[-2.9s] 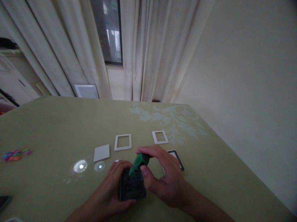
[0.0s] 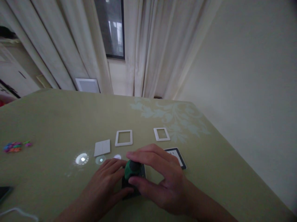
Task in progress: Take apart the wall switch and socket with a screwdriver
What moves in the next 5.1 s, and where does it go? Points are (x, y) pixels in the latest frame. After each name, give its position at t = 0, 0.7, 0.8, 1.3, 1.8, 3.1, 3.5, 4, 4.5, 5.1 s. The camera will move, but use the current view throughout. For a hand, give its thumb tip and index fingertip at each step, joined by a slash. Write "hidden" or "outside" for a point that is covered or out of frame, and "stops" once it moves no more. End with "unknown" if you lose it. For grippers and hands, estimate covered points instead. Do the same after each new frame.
green-handled screwdriver: (132, 170) (146, 167) (153, 165) (179, 167) (179, 170) (189, 177) (186, 177) (186, 173) (182, 171) (153, 148)
black switch module: (135, 183) (135, 181) (135, 179) (131, 196) (132, 192) (142, 189) (144, 189) (144, 189) (144, 183) (136, 169)
white switch back box: hidden (140, 193) (141, 192) (133, 199) (136, 196) (152, 195) (153, 194) (150, 196) (149, 190) (141, 177)
left hand: (126, 183)/(132, 176) (128, 181)/(133, 173) (127, 180)/(132, 173) (125, 173)/(129, 166) (125, 206)/(133, 173) (135, 209)/(152, 178) (135, 206)/(154, 177) (138, 208)/(153, 179) (139, 199)/(152, 174) (130, 182)/(141, 163)
right hand: (132, 183)/(127, 157) (151, 172)/(150, 149) (160, 169)/(164, 145) (192, 164)/(196, 152) (194, 164)/(196, 156) (207, 173)/(211, 164) (203, 174)/(208, 165) (203, 172)/(208, 162) (199, 168)/(205, 159) (159, 149)/(161, 134)

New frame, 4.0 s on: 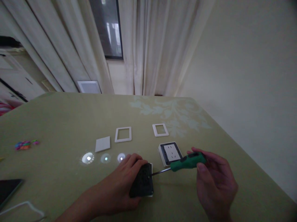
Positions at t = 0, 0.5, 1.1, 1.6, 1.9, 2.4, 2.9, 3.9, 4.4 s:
green-handled screwdriver: (181, 164) (177, 162) (142, 138) (144, 137) (144, 137) (139, 138) (141, 136) (166, 149) (150, 161)
black switch module: (142, 181) (141, 175) (134, 162) (134, 162) (134, 162) (134, 162) (134, 162) (132, 148) (129, 138)
white switch back box: (146, 186) (144, 180) (137, 169) (137, 169) (137, 168) (137, 168) (138, 169) (132, 165) (132, 165)
left hand: (136, 198)/(151, 171) (137, 190)/(150, 167) (129, 175)/(139, 157) (128, 175)/(139, 157) (128, 175)/(139, 157) (129, 176)/(140, 157) (128, 175)/(139, 159) (133, 161)/(137, 137) (123, 130)/(134, 128)
right hand: (197, 162)/(202, 153) (193, 159)/(198, 150) (152, 142)/(152, 126) (153, 143)/(154, 124) (153, 144)/(154, 125) (150, 148)/(140, 132) (151, 146)/(142, 124) (162, 124)/(166, 113) (145, 141)/(145, 138)

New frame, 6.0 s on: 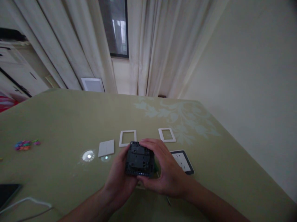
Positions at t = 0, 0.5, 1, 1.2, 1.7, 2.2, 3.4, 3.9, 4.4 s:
green-handled screwdriver: (158, 172) (158, 172) (158, 172) (158, 172) (158, 172) (166, 191) hidden (275, 210) (249, 175)
black switch module: (140, 160) (149, 152) (177, 153) (185, 149) (135, 175) (125, 157) stops
white switch back box: (141, 184) (141, 184) (141, 184) (141, 184) (98, 170) (103, 157) (102, 155) stops
white socket with dark border: (181, 162) (181, 162) (181, 162) (181, 162) (181, 162) (181, 162) (174, 176) (171, 171) (160, 178)
white switch rocker plate: (103, 149) (103, 149) (103, 149) (103, 149) (103, 149) (104, 141) stops
white switch rocker plate: (110, 147) (110, 147) (110, 147) (110, 147) (110, 147) (115, 137) stops
right hand: (140, 178)/(140, 145) (148, 173)/(153, 138) (167, 166)/(180, 133) (176, 161)/(188, 130) (132, 191)/(130, 164) (140, 155)/(137, 144) (185, 205)/(184, 170) (232, 187)/(232, 185) (173, 158)/(183, 159)

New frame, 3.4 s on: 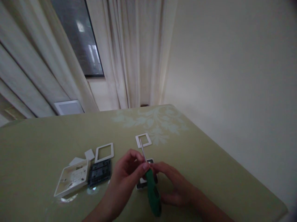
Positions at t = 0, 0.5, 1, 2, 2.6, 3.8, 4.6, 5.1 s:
green-handled screwdriver: (150, 182) (187, 168) (142, 146) (135, 146) (139, 150) (139, 152) (140, 151) (139, 167)
white socket with dark border: (146, 175) (148, 172) (139, 183) stops
left hand: (149, 161)/(144, 163) (153, 179)/(153, 162) (139, 192)/(143, 165) (140, 195)/(142, 167) stops
right hand: (156, 198)/(151, 166) (183, 166)/(182, 164) (136, 157)/(145, 155) (132, 165)/(137, 155) (137, 162)/(142, 162) (137, 161)/(146, 164) (142, 160)/(144, 160) (141, 170)/(140, 170)

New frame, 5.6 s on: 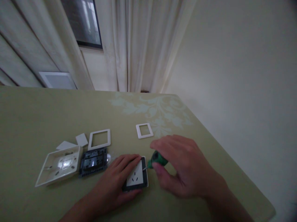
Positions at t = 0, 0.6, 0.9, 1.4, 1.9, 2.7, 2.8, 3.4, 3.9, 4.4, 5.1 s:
green-handled screwdriver: (157, 160) (152, 173) (150, 164) (151, 164) (151, 164) (156, 162) (159, 163) (158, 161) (158, 165) (158, 163) (139, 165)
white socket with dark border: (136, 175) (135, 176) (135, 175) (137, 180) (135, 181) (135, 182) (135, 180) (136, 179) (135, 183) (134, 183) (134, 180)
left hand: (136, 185)/(142, 159) (137, 187)/(142, 160) (139, 191)/(143, 160) (146, 165)/(152, 165) (147, 169)/(150, 176) (149, 173)/(151, 170) (146, 169)/(150, 172) (153, 170)/(148, 164) (151, 169)/(145, 176) (144, 171)/(144, 177) (126, 192)/(140, 165)
right hand: (156, 161)/(151, 156) (153, 176)/(138, 161) (158, 167)/(137, 156) (153, 169)/(137, 158) (153, 167)/(137, 157) (141, 170)/(143, 157) (141, 169)/(144, 155) (144, 163)/(144, 156) (140, 169)/(143, 155) (141, 166)/(145, 152) (128, 182)/(131, 154)

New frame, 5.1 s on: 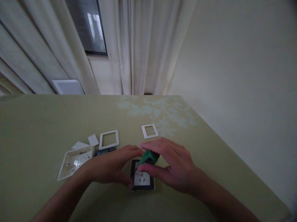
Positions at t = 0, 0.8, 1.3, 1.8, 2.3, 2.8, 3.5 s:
green-handled screwdriver: (148, 158) (149, 156) (149, 163) (147, 176) (152, 187) (155, 167) (155, 165)
white socket with dark border: (142, 176) (143, 176) (145, 178) (147, 183) (147, 185) (150, 184) (150, 186)
left hand: (136, 187)/(147, 163) (132, 193)/(149, 166) (136, 187)/(150, 172) (140, 195)/(154, 181) (138, 200)/(156, 182) (137, 204)/(158, 179) (138, 205)/(157, 183)
right hand: (139, 174)/(141, 149) (145, 165)/(141, 144) (139, 170)/(142, 158) (144, 178)/(141, 174) (144, 187)/(145, 183) (153, 170)/(145, 163) (145, 169)/(151, 165)

